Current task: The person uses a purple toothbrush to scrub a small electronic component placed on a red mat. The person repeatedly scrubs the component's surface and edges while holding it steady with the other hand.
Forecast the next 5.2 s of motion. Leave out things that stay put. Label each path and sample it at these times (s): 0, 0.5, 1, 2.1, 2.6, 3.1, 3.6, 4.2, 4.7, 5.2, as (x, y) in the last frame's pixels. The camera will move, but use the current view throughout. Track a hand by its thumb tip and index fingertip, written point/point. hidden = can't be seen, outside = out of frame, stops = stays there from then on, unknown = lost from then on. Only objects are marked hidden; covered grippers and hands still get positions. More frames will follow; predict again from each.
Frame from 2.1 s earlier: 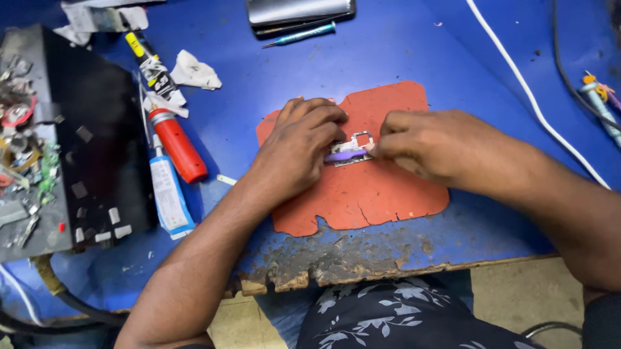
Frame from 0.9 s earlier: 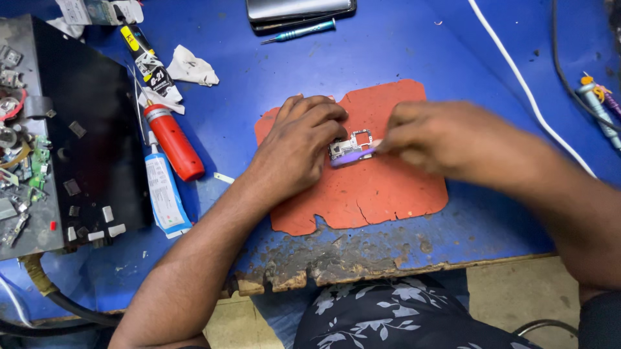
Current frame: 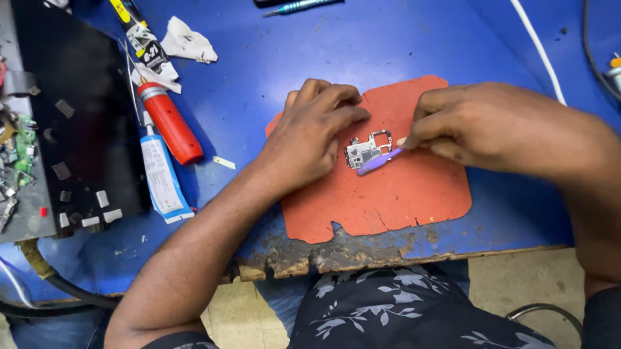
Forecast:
purple toothbrush: (389, 156) (393, 146) (374, 146) (387, 134) (391, 152) (373, 155) (401, 138) (373, 151) (377, 151) (391, 141)
left hand: (329, 135)/(362, 114) (336, 148)/(362, 138) (342, 148)/(351, 141) (340, 147)/(350, 142) (339, 146)/(346, 143) (339, 149)/(349, 142) stops
right hand: (440, 154)/(409, 142) (435, 150)/(403, 139) (423, 150)/(399, 135) (430, 143)/(410, 126) (421, 154)/(404, 142) (412, 155)/(392, 143) (424, 145)/(402, 131) (425, 153)/(395, 140) (419, 153)/(399, 143) (419, 153)/(396, 140)

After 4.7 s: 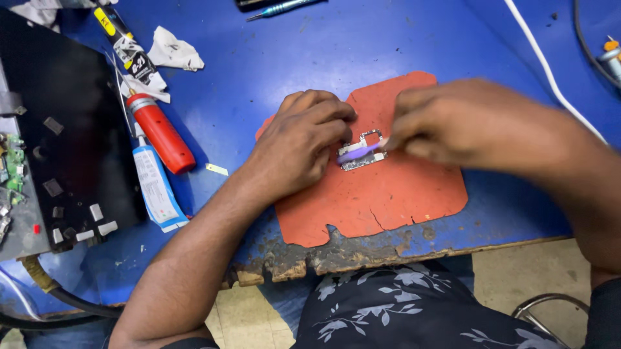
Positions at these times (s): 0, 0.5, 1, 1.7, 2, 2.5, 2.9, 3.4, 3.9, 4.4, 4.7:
purple toothbrush: (370, 149) (383, 139) (361, 144) (362, 143) (365, 144) (390, 138) (380, 145) (383, 144) (378, 148) (384, 145) (377, 151)

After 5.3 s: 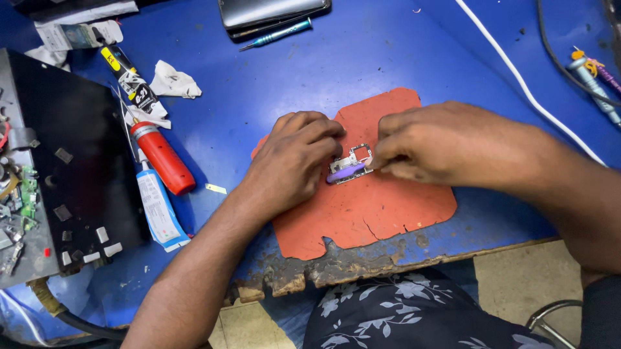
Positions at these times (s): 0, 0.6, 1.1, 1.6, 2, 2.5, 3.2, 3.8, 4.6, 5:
purple toothbrush: (358, 168) (361, 166) (369, 157) (358, 165) (362, 163) (367, 157) (362, 163) (368, 157) (365, 163) (375, 152)

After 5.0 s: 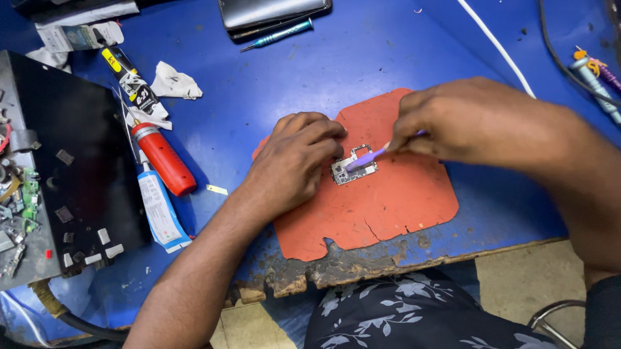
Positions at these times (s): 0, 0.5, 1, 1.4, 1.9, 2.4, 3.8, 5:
purple toothbrush: (376, 154) (359, 167) (374, 155) (371, 156) (359, 167) (374, 155) (359, 163) (377, 155)

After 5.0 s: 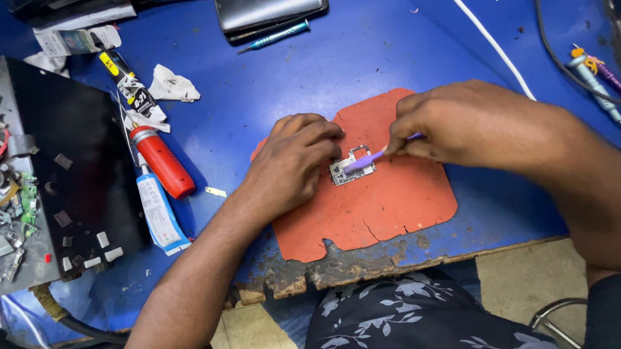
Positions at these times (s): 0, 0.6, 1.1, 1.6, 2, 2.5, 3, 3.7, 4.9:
purple toothbrush: (375, 156) (363, 166) (368, 160) (358, 169) (366, 163) (361, 164) (367, 162) (373, 160) (359, 167)

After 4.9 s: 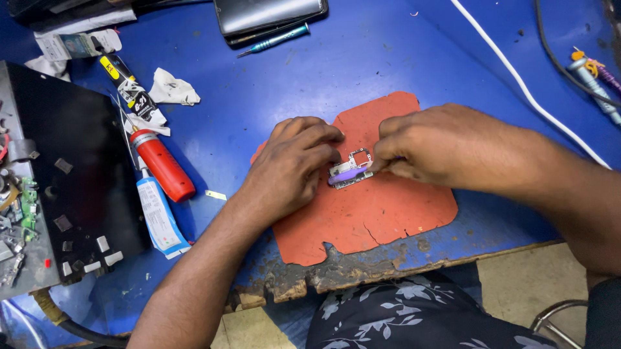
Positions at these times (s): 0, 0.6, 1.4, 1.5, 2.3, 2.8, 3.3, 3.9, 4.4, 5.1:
purple toothbrush: (359, 170) (360, 162) (359, 168) (369, 161) (354, 174) (371, 161) (353, 175) (366, 163) (358, 174) (369, 170)

